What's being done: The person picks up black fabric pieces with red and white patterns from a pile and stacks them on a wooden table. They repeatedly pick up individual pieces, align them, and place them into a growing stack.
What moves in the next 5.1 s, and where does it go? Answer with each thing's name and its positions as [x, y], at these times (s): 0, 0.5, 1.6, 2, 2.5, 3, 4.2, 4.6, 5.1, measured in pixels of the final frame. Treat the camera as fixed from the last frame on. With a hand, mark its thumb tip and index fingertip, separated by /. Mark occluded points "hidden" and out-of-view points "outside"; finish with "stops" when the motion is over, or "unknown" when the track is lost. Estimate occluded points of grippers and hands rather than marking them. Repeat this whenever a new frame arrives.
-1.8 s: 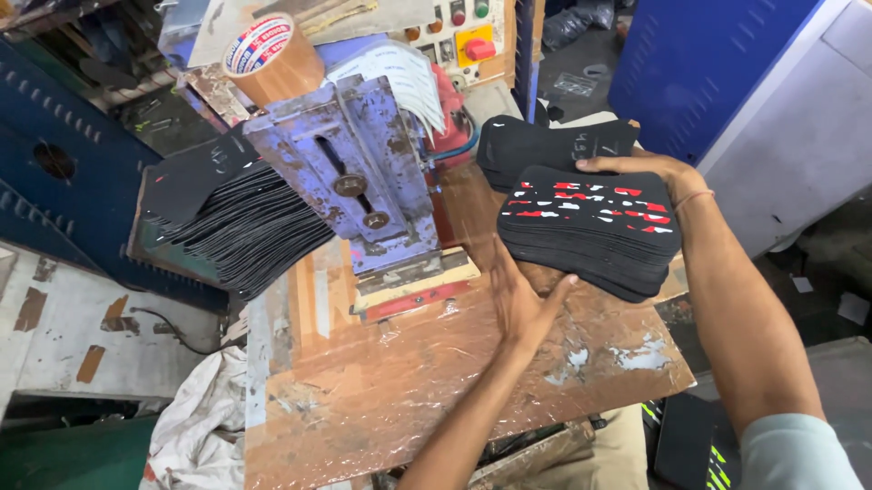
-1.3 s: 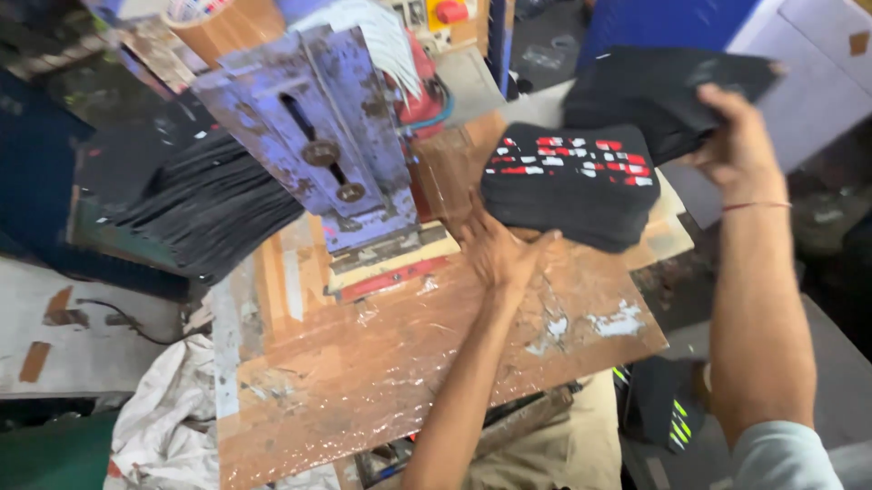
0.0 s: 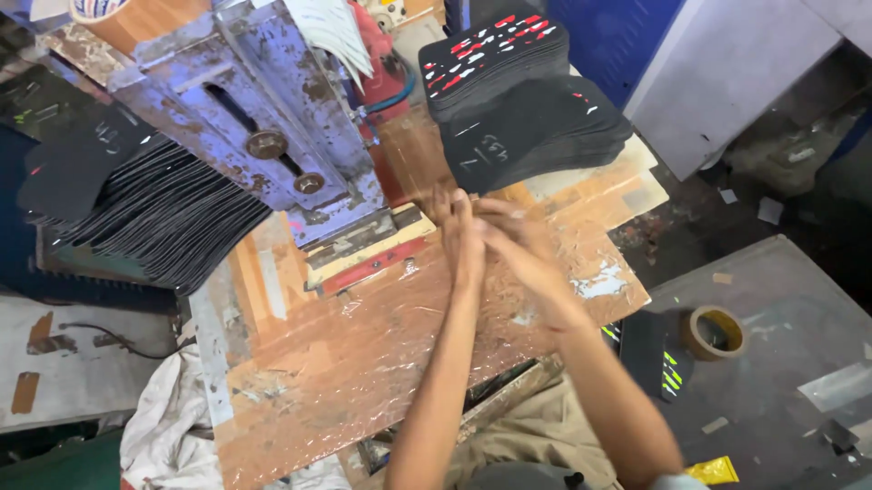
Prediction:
black fabric piece with chalk numbers: [534, 124] [526, 121] outside outside hidden hidden hidden hidden hidden
black fabric piece with red-white pattern: hidden hidden hidden hidden hidden [553, 116] [567, 246] stops
black fabric piece with red-white pattern: hidden hidden hidden hidden hidden hidden [545, 116] [438, 322] [412, 319]
left hand: [456, 190]/[439, 181] [468, 136]/[455, 125] outside [56, 1]/outside [120, 21]/[113, 27] [189, 195]/[164, 179] [337, 362]/[320, 346] [345, 363]/[322, 348] [319, 369]/[287, 343]
right hand: [490, 214]/[483, 202] [590, 114]/[607, 112] [523, 276]/[520, 255] [525, 273]/[523, 253] [547, 242]/[554, 204] [565, 156]/[556, 143] [565, 135]/[572, 131] [462, 363]/[453, 341] [402, 428]/[389, 365]

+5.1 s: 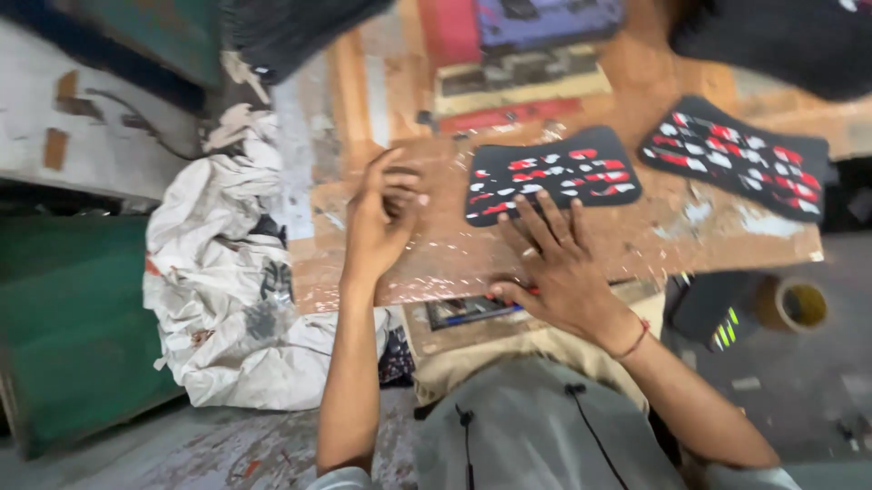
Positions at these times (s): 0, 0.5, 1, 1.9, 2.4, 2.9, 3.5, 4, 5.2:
black fabric piece with red-white pattern: [552, 176] [531, 114] [525, 115] [535, 108] [536, 105] [527, 114] [531, 111] [537, 104] [527, 113]
left hand: [414, 191]/[392, 147] [427, 133]/[439, 107] [433, 145]/[431, 90] [453, 139]/[449, 96] [453, 137]/[448, 96] [448, 143]/[441, 100] [450, 146]/[443, 102] [454, 137]/[450, 95] [449, 146]/[442, 103]
right hand: [492, 285]/[502, 216] [467, 193]/[481, 131] [569, 170]/[572, 148] [620, 112]/[630, 79] [617, 113]/[633, 78] [609, 122]/[619, 88] [610, 120]/[623, 85] [615, 115]/[628, 78] [608, 122]/[618, 89]

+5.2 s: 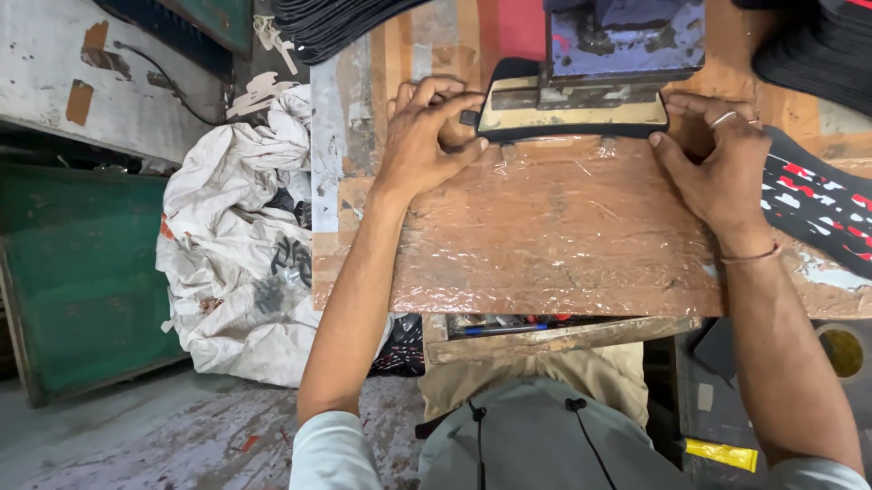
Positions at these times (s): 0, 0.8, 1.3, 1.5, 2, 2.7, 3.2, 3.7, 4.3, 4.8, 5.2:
strip of brown tape: hidden hidden hidden hidden hidden hidden hidden hidden [490, 255] [477, 236] [488, 194]
left hand: [483, 150]/[480, 103] [466, 134]/[468, 103] [461, 131]/[467, 96] [458, 136]/[459, 110] [484, 167]/[484, 152] [495, 178]/[491, 162] [493, 168]/[491, 161] [514, 179]/[498, 143] [486, 259]/[482, 216] [482, 213]/[481, 147] [501, 177]/[523, 125]
right hand: [658, 141]/[675, 106] [670, 139]/[685, 112] [677, 138]/[692, 113] [682, 136]/[697, 111] [680, 139]/[693, 116] [638, 190]/[645, 170] [611, 225]/[619, 201] [609, 220]/[616, 199] [505, 171]/[529, 163] [532, 160]/[539, 159] [514, 170]/[519, 153]

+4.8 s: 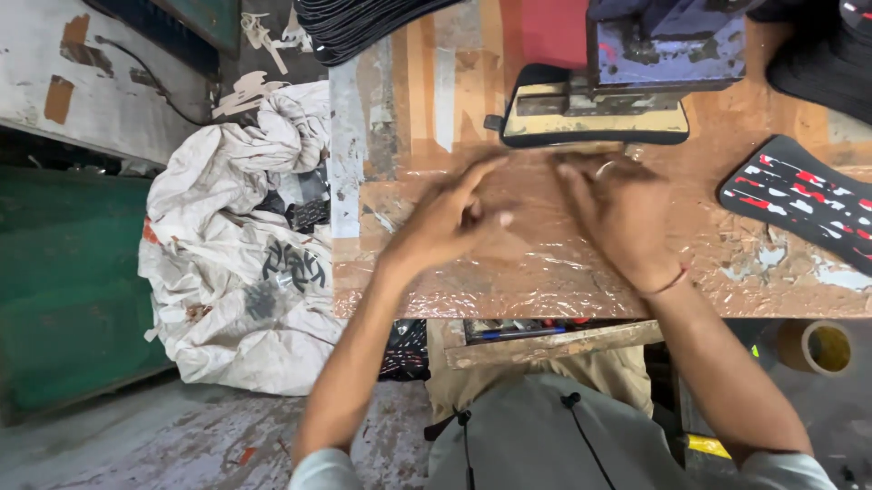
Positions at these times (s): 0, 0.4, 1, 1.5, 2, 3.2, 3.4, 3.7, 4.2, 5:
strip of brown tape: [501, 244] [511, 199] [500, 201] [499, 199] [521, 190] [569, 152] [563, 193] [552, 202] [541, 161] hidden
small black guide tab: [541, 161] [544, 162] [534, 150] [536, 140] [538, 148] [538, 148] [538, 148] [538, 148] hidden hidden
left hand: [508, 220]/[507, 154] [525, 184]/[548, 132] [516, 191]/[538, 139] [517, 181]/[537, 130] [524, 170]/[538, 128] [554, 175]/[533, 98] [548, 195]/[528, 132] [537, 198]/[521, 151] [522, 149]/[513, 110] [522, 200]/[520, 161]
right hand: [561, 168]/[566, 166] [541, 178]/[547, 161] [530, 169]/[535, 154] [537, 162]/[536, 146] [611, 214]/[611, 188] [636, 229]/[643, 200] [629, 232]/[643, 190] [561, 187]/[568, 153] [549, 143]/[569, 132] [558, 195]/[567, 154]

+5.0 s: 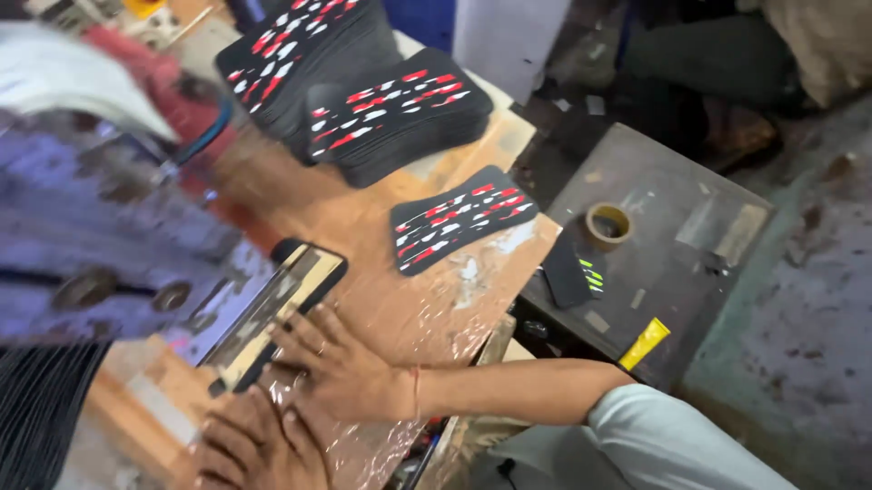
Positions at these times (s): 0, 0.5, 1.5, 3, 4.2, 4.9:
black fabric piece with red-white pattern: [462, 219] [462, 219] [452, 222] [366, 345] [274, 310] [281, 307]
black fabric piece with red-white pattern: [289, 318] [289, 318] [289, 318] [270, 309] [238, 481] [249, 483]
left hand: [293, 410]/[258, 390] [303, 398]/[255, 379] [226, 486]/[199, 479] [229, 368]/[184, 350] outside outside
right hand: [297, 395]/[273, 365] [312, 406]/[285, 370] [421, 278]/[418, 251] [356, 406]/[340, 388] [251, 432]/[225, 374] [368, 418]/[339, 387]

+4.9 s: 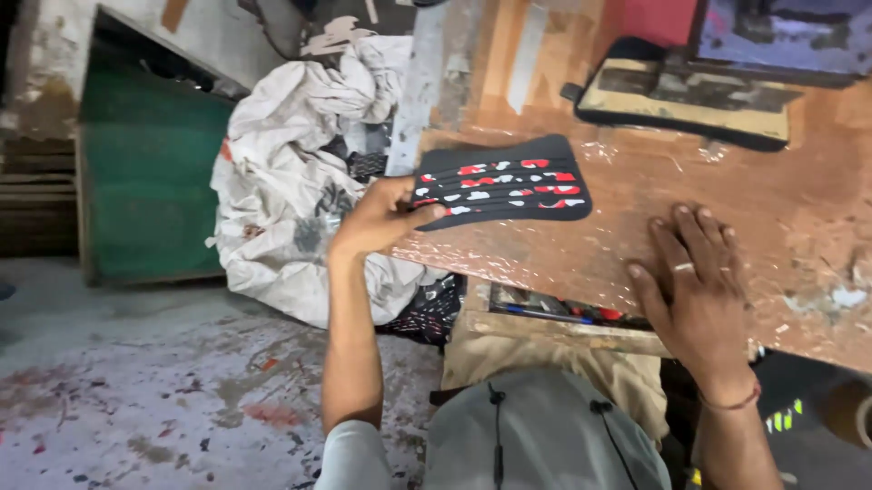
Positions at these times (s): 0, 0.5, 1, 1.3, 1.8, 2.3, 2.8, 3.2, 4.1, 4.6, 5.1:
black fabric piece with red-white pattern: [684, 120] [684, 120] [684, 120] [684, 120] [698, 93] [512, 205] [525, 196] [522, 204] [461, 46] stops
black fabric piece with red-white pattern: [501, 184] [430, 65] [457, 50] [457, 50] [457, 50] [457, 50] [457, 50] [457, 50] hidden hidden hidden
black fabric piece with red-white pattern: hidden outside [774, 212] [769, 191] [759, 204] [754, 103] [684, 106] [684, 106] [684, 106] [684, 106] [539, 159]
black fabric piece with red-white pattern: hidden hidden outside outside outside outside hidden hidden [744, 208] [751, 195] [851, 192]
left hand: [439, 210]/[438, 201] [399, 127]/[398, 112] [505, 160]/[493, 112] [529, 149]/[511, 97] [606, 94]/[606, 53] [454, 207]/[449, 208] [457, 203]/[468, 189] [455, 215]/[466, 201] [426, 139]/[406, 105] [572, 108]/[543, 47] [461, 200]/[466, 157]
right hand: [631, 267]/[653, 221] outside [699, 255]/[734, 222] [693, 230]/[728, 200] [659, 260]/[698, 213] [627, 166]/[684, 96] [615, 202]/[643, 144] [642, 259]/[667, 215] [661, 252]/[696, 219] [648, 241]/[684, 205] [639, 268]/[699, 201]

